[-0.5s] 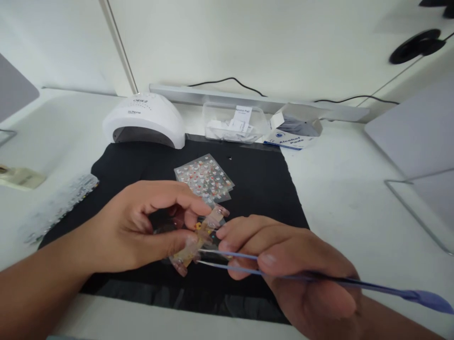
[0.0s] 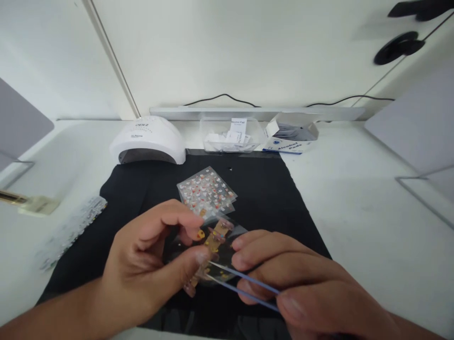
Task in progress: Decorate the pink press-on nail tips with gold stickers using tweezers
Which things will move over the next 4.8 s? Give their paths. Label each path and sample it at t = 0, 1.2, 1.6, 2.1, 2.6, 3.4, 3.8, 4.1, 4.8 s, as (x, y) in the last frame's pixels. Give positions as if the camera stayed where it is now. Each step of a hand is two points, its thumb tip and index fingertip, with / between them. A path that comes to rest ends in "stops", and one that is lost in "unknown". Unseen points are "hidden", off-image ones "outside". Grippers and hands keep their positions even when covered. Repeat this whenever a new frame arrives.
purple tweezers: (298, 307) (325, 286) (322, 284) (320, 283) (321, 281) (295, 244) (295, 237) (300, 228) (309, 218)
clear sheet of gold stickers: (213, 250) (233, 258) (233, 253) (231, 251) (231, 251) (229, 235) (233, 228) (238, 220) (245, 211)
left hand: (207, 252)/(211, 228) (210, 250)/(201, 238) (208, 251)/(208, 226) (209, 252)/(215, 222) (208, 252)/(215, 219) (199, 236)/(209, 204) (194, 226)/(201, 202) (190, 218)/(195, 203) (191, 263)/(199, 278)

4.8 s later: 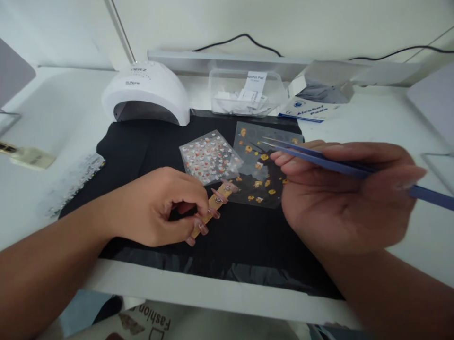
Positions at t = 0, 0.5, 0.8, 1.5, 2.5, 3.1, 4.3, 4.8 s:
clear sheet of gold stickers: (264, 166) (263, 167) (263, 167) (265, 192) (248, 204) (220, 207) (227, 214) (230, 215)
left hand: (197, 218)/(205, 230) (192, 228)/(200, 232) (198, 228)/(198, 230) (201, 191)/(196, 173) (214, 211)/(235, 177) (208, 211)/(234, 195) (214, 208)/(238, 191) (220, 208)/(245, 207)
right hand: (421, 155)/(334, 151) (412, 153)/(332, 152) (407, 154)/(329, 152) unknown

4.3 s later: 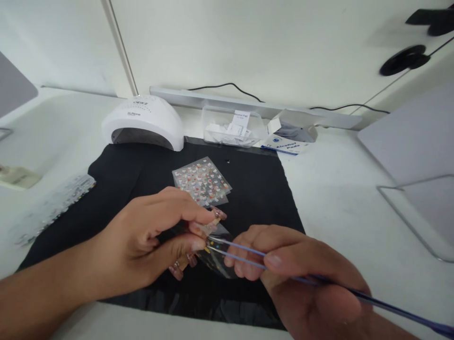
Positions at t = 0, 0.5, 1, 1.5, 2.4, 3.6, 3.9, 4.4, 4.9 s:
clear sheet of gold stickers: (211, 248) (213, 249) (214, 254) (216, 257) (217, 258) stops
left hand: (200, 239)/(222, 224) (205, 240)/(227, 241) (202, 245)/(215, 243) (204, 251)/(212, 247) (206, 254)/(215, 250) (206, 257)/(216, 257) (205, 259)/(213, 256) (204, 256)/(215, 254) (202, 256)/(212, 257)
right hand: (345, 295)/(266, 268) (346, 292)/(266, 268) (348, 301)/(269, 276) (346, 299)/(274, 279) (337, 289)/(275, 274) (344, 292)/(271, 280) (343, 294)/(272, 278) (349, 290)/(277, 275) (355, 299)/(275, 276)

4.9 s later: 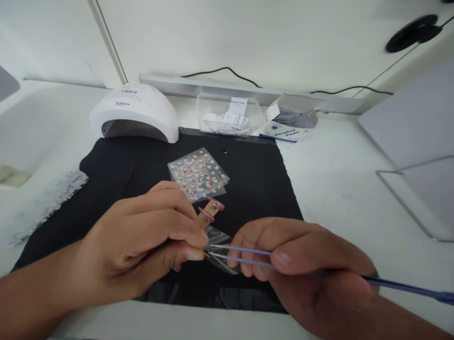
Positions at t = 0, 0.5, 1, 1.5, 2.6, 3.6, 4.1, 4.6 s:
clear sheet of gold stickers: (214, 249) (217, 252) (217, 256) (216, 257) (215, 257) (215, 251) (214, 256) (214, 261)
left hand: (198, 247)/(208, 247) (198, 248)/(205, 256) (200, 251)/(203, 259) (203, 257)/(206, 264) (202, 255)/(209, 265) (196, 240)/(207, 244) (199, 249)/(205, 253) (201, 255)/(207, 256)

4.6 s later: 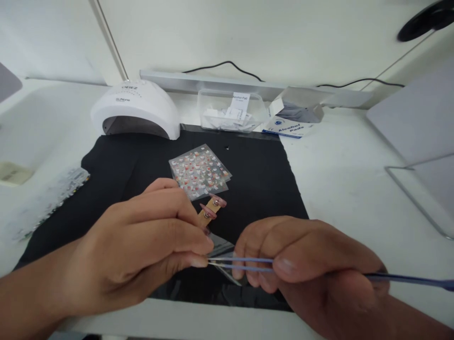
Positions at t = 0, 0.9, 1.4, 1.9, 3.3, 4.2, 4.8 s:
clear sheet of gold stickers: (218, 258) (192, 239) (190, 245) (198, 241) (199, 252) (200, 251) (204, 251)
left hand: (204, 251)/(209, 253) (200, 233)/(214, 219) (198, 239)/(200, 219) (198, 238)/(207, 237) (202, 247)/(201, 259) (197, 245)/(209, 251) (200, 250)/(203, 259)

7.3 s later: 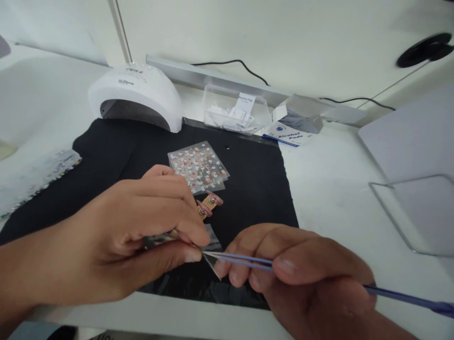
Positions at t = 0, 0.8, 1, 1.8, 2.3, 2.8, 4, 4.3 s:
purple tweezers: hidden hidden hidden (356, 266) hidden (306, 229) (289, 215) (289, 215)
clear sheet of gold stickers: (201, 247) (194, 257) (194, 257) (181, 225) (156, 171) stops
left hand: (198, 243)/(201, 254) (208, 259)/(207, 249) (207, 259)/(206, 249) (191, 217)/(188, 205) (167, 147)/(166, 133) (194, 199)/(205, 206) (201, 201)/(209, 208) (201, 201)/(210, 206)

